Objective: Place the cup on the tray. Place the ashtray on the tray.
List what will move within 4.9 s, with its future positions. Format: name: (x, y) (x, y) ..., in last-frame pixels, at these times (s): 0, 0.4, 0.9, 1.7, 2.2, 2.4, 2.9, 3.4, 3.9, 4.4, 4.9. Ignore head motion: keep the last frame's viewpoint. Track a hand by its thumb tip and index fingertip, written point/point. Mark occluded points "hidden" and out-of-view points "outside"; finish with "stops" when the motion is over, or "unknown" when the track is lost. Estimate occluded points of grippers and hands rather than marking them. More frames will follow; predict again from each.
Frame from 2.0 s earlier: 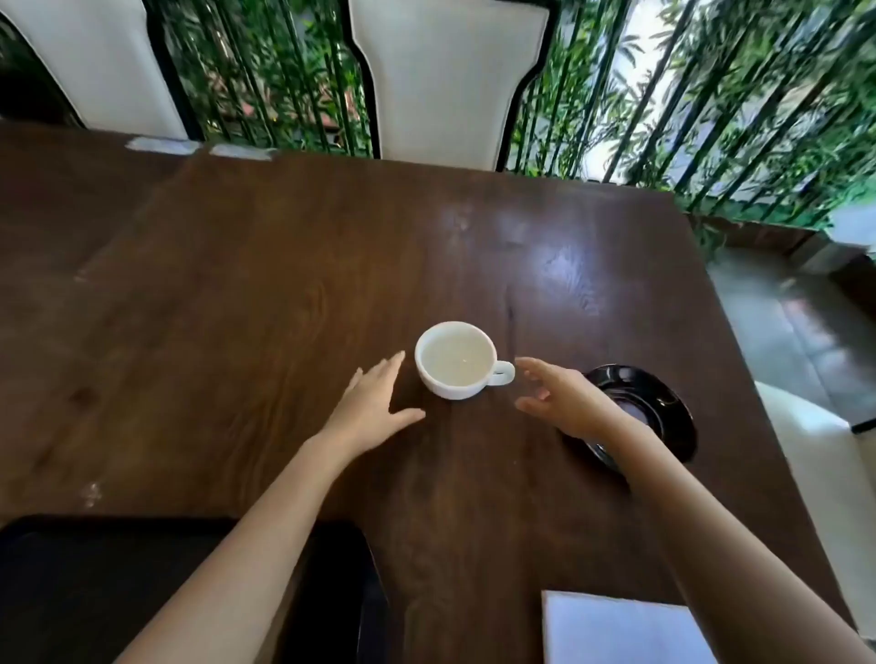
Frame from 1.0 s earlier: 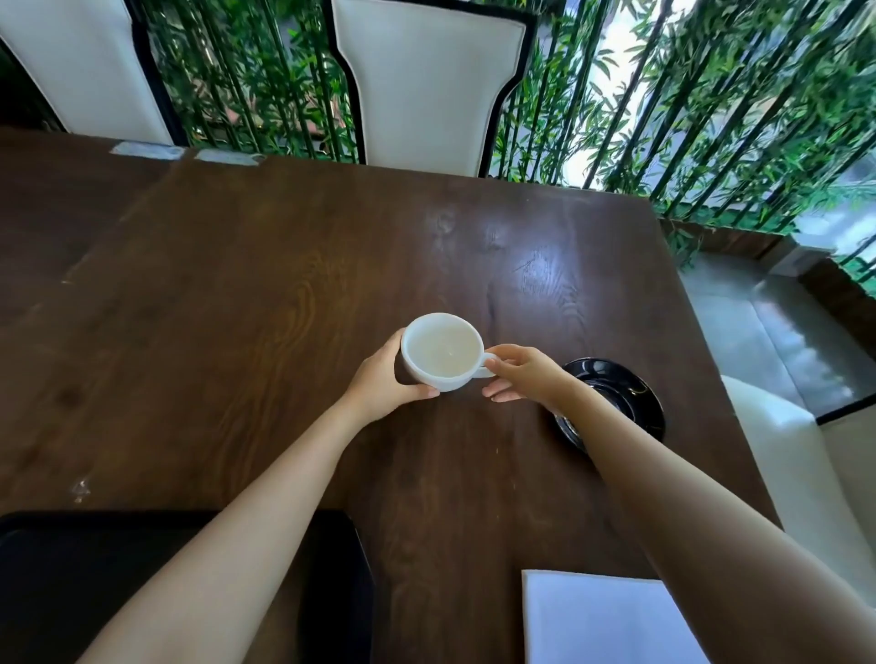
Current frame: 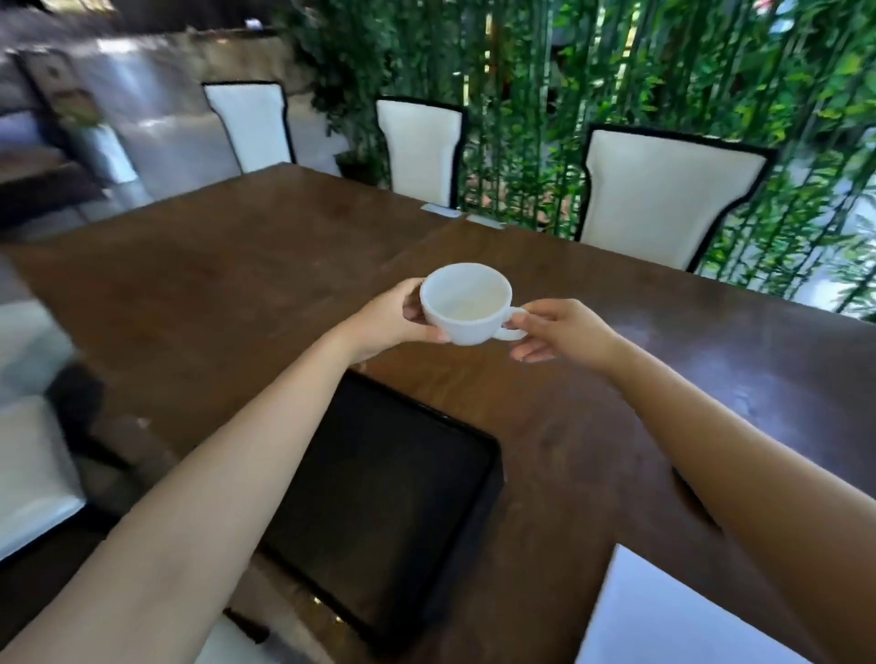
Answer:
white ceramic cup: (467, 303) (342, 321) (329, 381) (333, 398) stops
round glossy black ashtray: (729, 454) (729, 454) (729, 454) (729, 454) (729, 454) (729, 454) (729, 454) (729, 454) (733, 472) (721, 475) (710, 470)
left hand: (447, 340)/(442, 288) (320, 361)/(321, 304) (319, 410)/(317, 366) (321, 427)/(320, 383) (298, 420)/(303, 379) (288, 364)/(299, 351) (482, 337)/(490, 333) (675, 426)/(673, 416) (697, 446)/(689, 423) (693, 456)/(701, 423) (682, 454)/(692, 420)
right hand: (513, 315)/(503, 327) (378, 336)/(373, 343) (352, 395)/(352, 400) (354, 411)/(354, 417) (353, 421)/(364, 413) (381, 416)/(391, 407) (538, 401)/(544, 398) (762, 495)/(767, 500) (800, 509)/(808, 496) (784, 495)/(781, 461) (787, 490)/(766, 451)

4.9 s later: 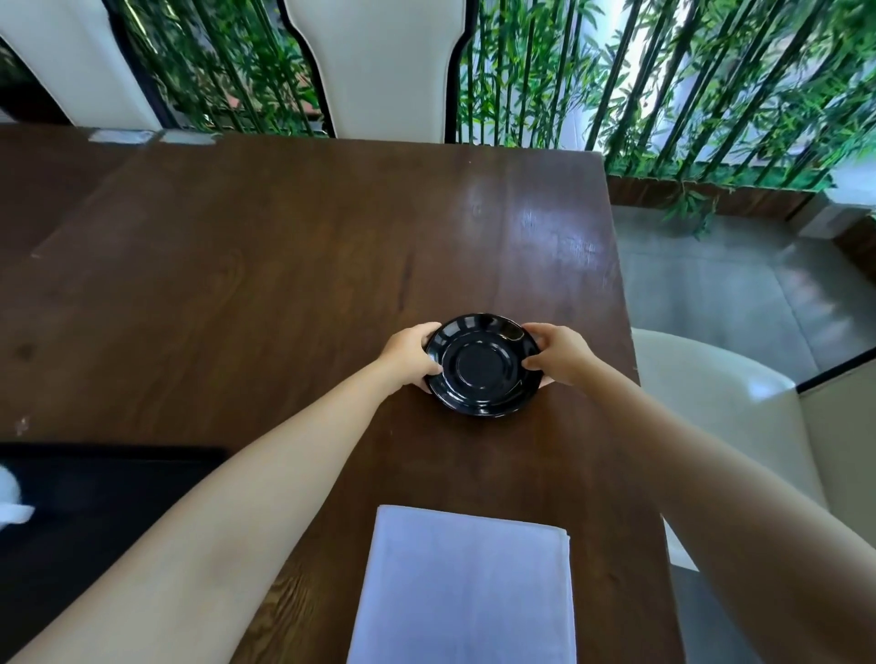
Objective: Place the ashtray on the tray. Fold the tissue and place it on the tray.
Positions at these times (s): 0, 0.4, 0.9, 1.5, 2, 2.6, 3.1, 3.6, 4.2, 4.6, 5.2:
round glossy black ashtray: (480, 364) (414, 358) (186, 425) outside outside outside outside stops
left hand: (437, 372)/(444, 327) (358, 374)/(367, 318) (93, 466)/(110, 390) outside outside outside outside outside/(39, 546) (356, 586)/(369, 536) (430, 595)/(436, 539) (426, 642)/(415, 559)
right hand: (533, 366)/(514, 331) (469, 356)/(446, 319) (247, 417)/(214, 380) outside outside outside outside/(25, 563) (99, 585)/(143, 549) (460, 594)/(468, 569) (534, 620)/(543, 566) outside/(524, 601)

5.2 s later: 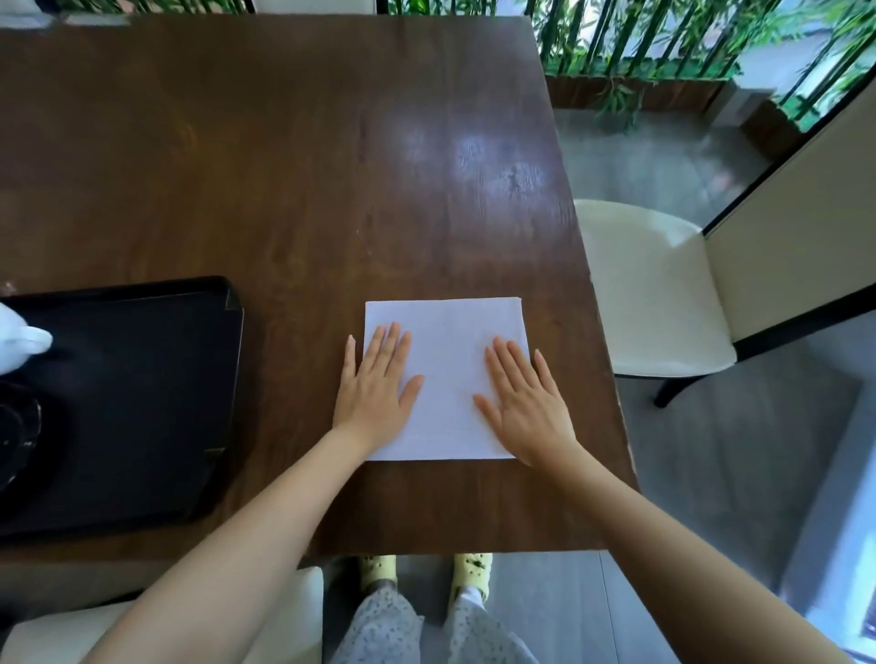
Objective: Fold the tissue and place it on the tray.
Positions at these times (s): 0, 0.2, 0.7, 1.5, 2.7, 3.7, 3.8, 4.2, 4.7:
white tissue: (446, 378) (446, 378) (448, 377) (440, 351) (442, 345) stops
left hand: (421, 372)/(404, 329) (406, 452)/(416, 401) (390, 447)/(391, 423) (356, 354)/(361, 357) (365, 298)/(359, 306) (399, 326)/(380, 292) (400, 327)/(378, 292) (395, 328)/(376, 289) (414, 329)/(403, 293)
right hand: (478, 393)/(492, 345) (476, 394)/(491, 345) (496, 473)/(489, 429) (518, 386)/(527, 399) (516, 306)/(523, 318) (452, 328)/(468, 291) (460, 329)/(476, 292) (469, 327)/(477, 290) (440, 334)/(446, 294)

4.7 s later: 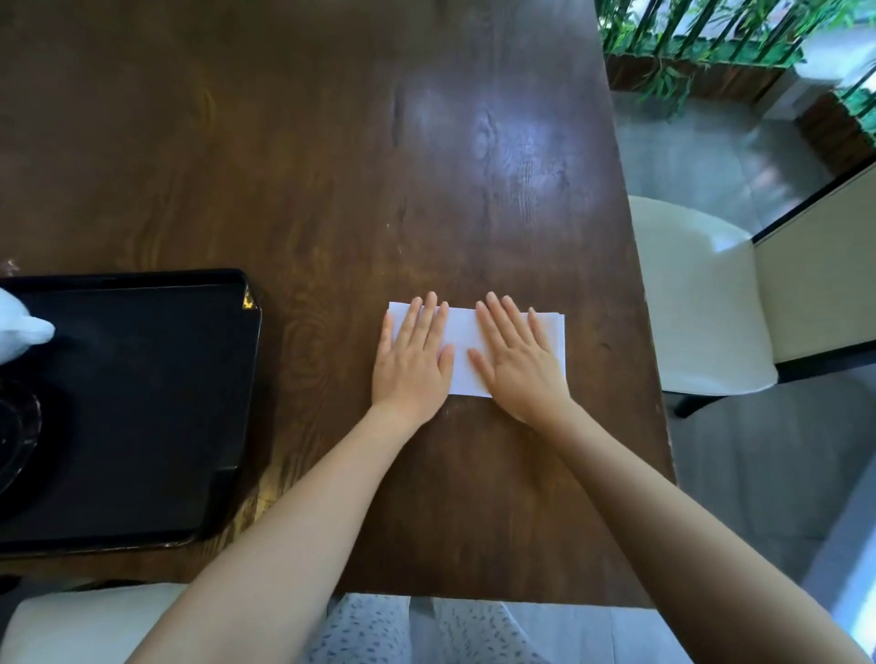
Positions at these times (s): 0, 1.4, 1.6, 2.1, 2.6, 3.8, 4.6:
white tissue: (469, 350) (477, 314) (489, 268) (446, 316) (449, 369) (434, 374) (430, 343)
left hand: (447, 342)/(436, 300) (411, 314)/(379, 280) (392, 307)/(377, 293) (415, 261)/(430, 281) (431, 309)/(439, 299) (395, 437)/(414, 411) (391, 321)/(390, 341)
right hand: (474, 348)/(484, 303) (527, 283)/(523, 283) (503, 219)/(506, 226) (490, 354)/(469, 344) (454, 470)/(439, 453) (459, 432)/(461, 424) (474, 313)/(475, 326)

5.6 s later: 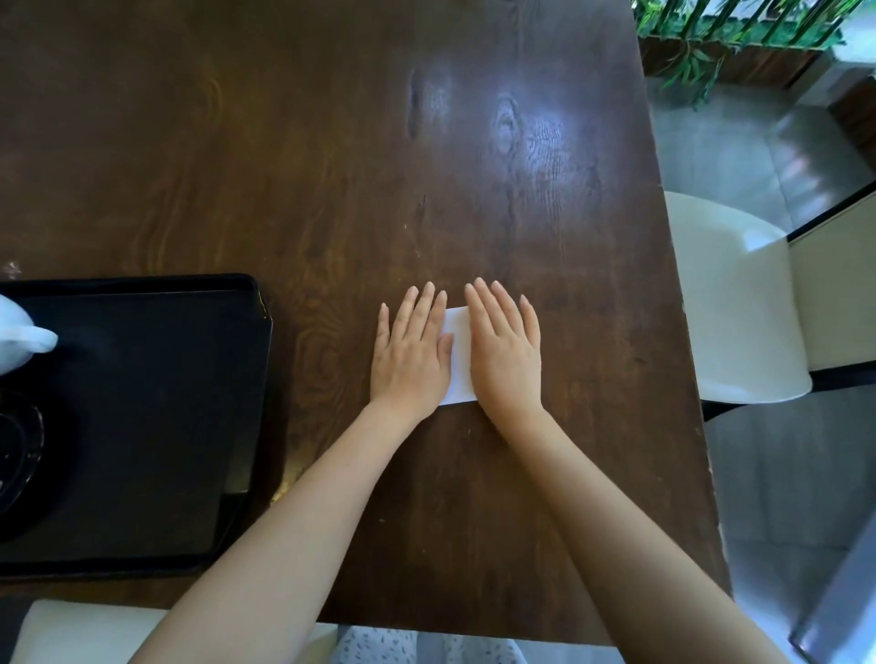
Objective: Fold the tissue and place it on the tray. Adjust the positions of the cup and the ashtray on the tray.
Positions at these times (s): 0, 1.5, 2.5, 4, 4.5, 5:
white tissue: (458, 356) (455, 356) (452, 339) (136, 417) (151, 414) (142, 416)
left hand: (447, 330)/(437, 290) (464, 396)/(443, 320) (422, 366)/(417, 333) (112, 450)/(106, 426) (113, 443)/(110, 421) outside
right hand: (475, 325)/(477, 291) (486, 398)/(467, 350) (501, 262)/(481, 273) (213, 360)/(192, 374) (223, 360)/(219, 369) (95, 325)/(106, 299)

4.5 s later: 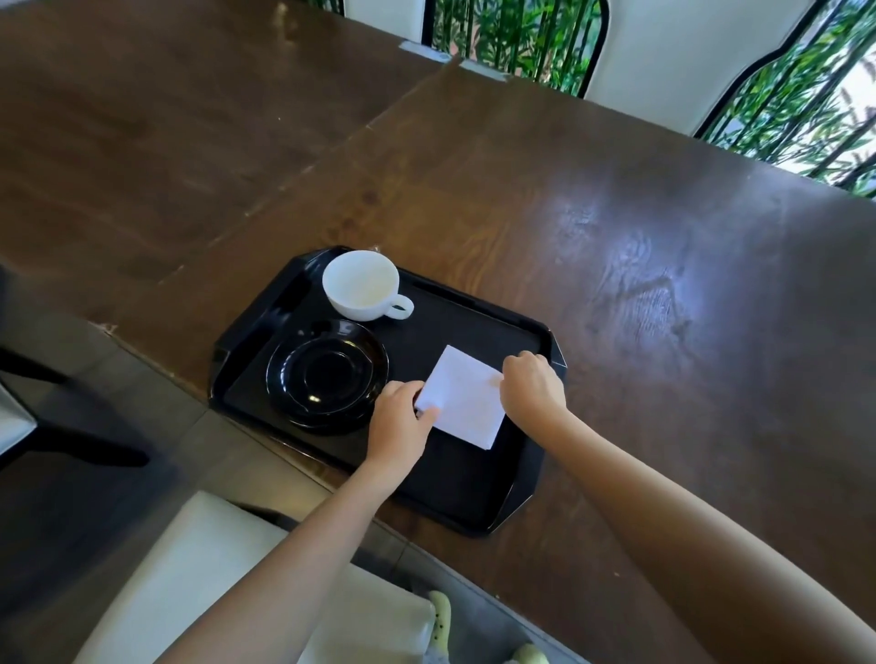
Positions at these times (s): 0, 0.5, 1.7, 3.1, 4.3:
white ceramic cup: (361, 285) (361, 285) (389, 287) stops
left hand: (431, 404)/(427, 386) (357, 320)/(340, 290) (385, 319)/(347, 262) (306, 366)/(297, 321) (421, 425)/(431, 409)
right hand: (524, 381)/(514, 385) (467, 319)/(467, 303) (428, 307)/(429, 314) (390, 355)/(402, 333) (463, 446)/(484, 367)

